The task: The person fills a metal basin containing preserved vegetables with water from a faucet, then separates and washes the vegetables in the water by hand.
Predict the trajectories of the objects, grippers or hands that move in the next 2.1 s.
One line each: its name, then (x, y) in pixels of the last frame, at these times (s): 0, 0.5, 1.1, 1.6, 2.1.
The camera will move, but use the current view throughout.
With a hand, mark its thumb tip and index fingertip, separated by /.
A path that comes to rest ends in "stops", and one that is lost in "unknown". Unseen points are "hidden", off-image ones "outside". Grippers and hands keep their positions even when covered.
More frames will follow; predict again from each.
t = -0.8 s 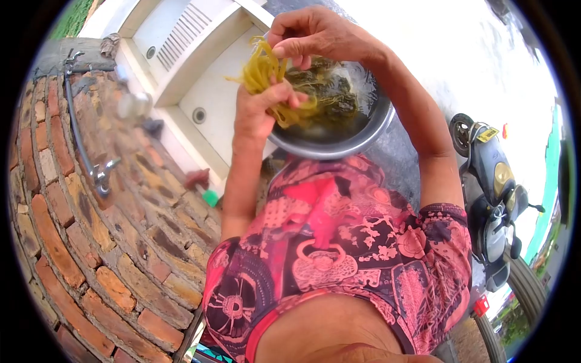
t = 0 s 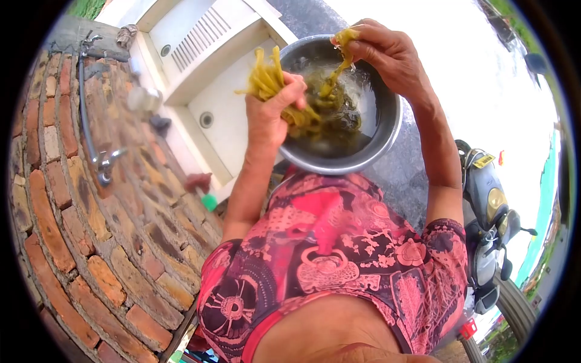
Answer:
bunch of yellow-green preserved vegetables: (280, 93) (267, 95) (274, 108) (314, 92) (293, 88)
long leafy preserved vegetable stalk: (340, 65) (369, 48) (409, 80) hidden hidden
left hand: (295, 86)/(291, 83) (276, 88)/(277, 80) (275, 89)/(271, 86) (328, 84)/(324, 76) (298, 77)/(297, 71)

